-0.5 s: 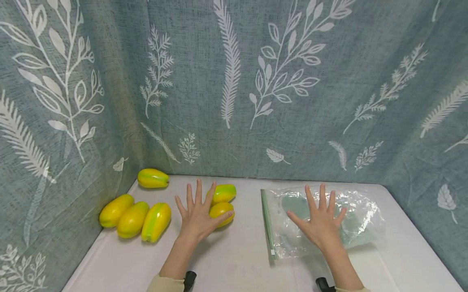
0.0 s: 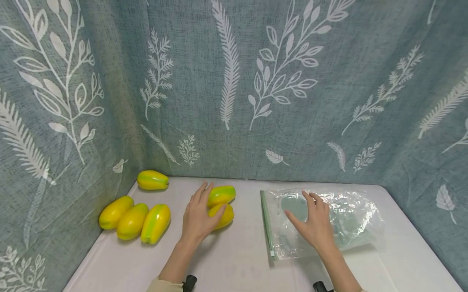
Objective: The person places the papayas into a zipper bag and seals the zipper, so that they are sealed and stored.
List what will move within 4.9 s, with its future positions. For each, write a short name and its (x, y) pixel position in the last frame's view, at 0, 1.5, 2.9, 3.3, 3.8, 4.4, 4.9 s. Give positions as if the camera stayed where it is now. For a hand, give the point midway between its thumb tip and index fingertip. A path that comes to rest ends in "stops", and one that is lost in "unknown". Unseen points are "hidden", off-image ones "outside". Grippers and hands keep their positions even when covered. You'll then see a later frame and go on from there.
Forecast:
clear zipper bag with green print: (322, 222) (322, 222) (322, 222) (320, 220) (318, 214) (321, 210) (319, 210)
left hand: (211, 193) (247, 222) (254, 226) (256, 226) (259, 227) (260, 229) (259, 219)
right hand: (284, 200) (261, 220) (261, 229) (264, 230) (271, 225) (278, 219) (282, 218)

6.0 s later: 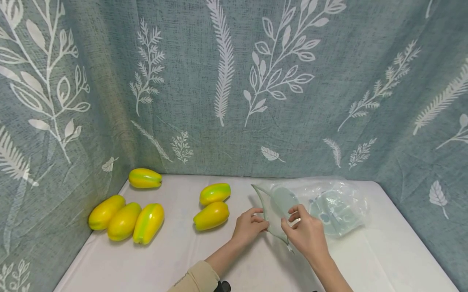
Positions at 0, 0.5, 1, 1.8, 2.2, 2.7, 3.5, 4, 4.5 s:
left hand: (257, 214) (257, 214) (251, 217) (253, 213) (243, 211) (211, 207) (197, 214) stops
right hand: (275, 214) (271, 207) (283, 200) (290, 197) stops

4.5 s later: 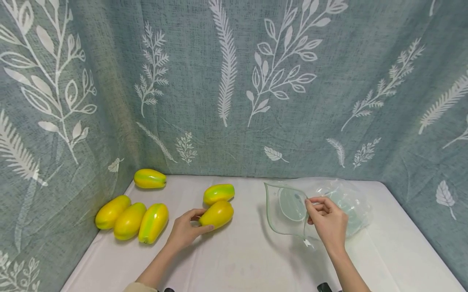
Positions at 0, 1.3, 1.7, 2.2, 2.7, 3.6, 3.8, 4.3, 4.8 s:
yellow-green papaya: (217, 215) (263, 213) (273, 218) (284, 218) (294, 213) hidden hidden hidden hidden
left hand: (203, 216) (246, 212) (259, 212) (268, 209) (264, 209) (220, 196) (210, 194) (203, 192) (204, 193)
right hand: (296, 199) (294, 199) (293, 199) (293, 199) (295, 198) (297, 186) stops

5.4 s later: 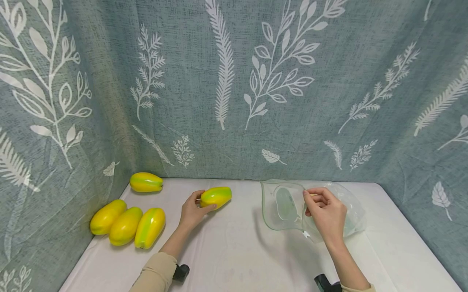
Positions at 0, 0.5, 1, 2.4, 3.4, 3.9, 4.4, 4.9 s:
yellow-green papaya: (216, 198) (221, 198) (228, 200) (285, 212) stops
left hand: (202, 196) (205, 196) (212, 197) (253, 206) (226, 209) (191, 210) (161, 212) (139, 222)
right hand: (294, 190) (293, 191) (293, 191) (293, 192) (299, 176) (300, 176) (299, 179) (300, 181)

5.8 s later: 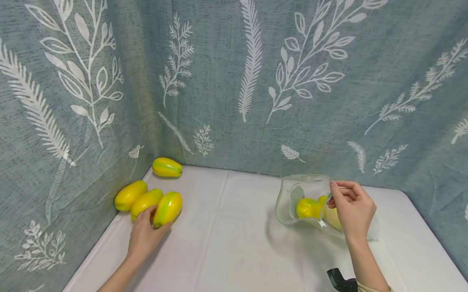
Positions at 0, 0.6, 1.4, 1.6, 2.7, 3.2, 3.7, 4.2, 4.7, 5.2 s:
yellow-green papaya: (167, 209) (167, 208) (189, 209) (196, 208) (259, 199) (292, 198) (311, 197) (304, 209) stops
left hand: (156, 212) (155, 212) (174, 209) (181, 208) (240, 201) (271, 198) (292, 195) (290, 194) (260, 196) (225, 201)

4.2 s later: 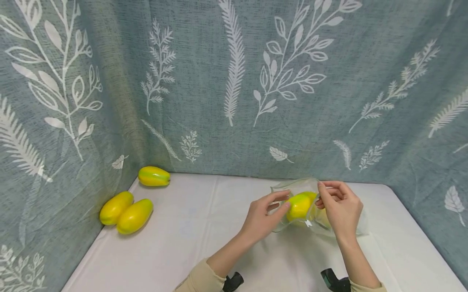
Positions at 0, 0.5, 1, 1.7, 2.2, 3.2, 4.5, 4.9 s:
yellow-green papaya: (135, 217) (135, 217) (135, 217) (135, 217) (135, 217) (136, 215) (145, 216) (168, 214)
left hand: (279, 196) (249, 200) (215, 207) (177, 208) (144, 207) (122, 215) (132, 216) (152, 213)

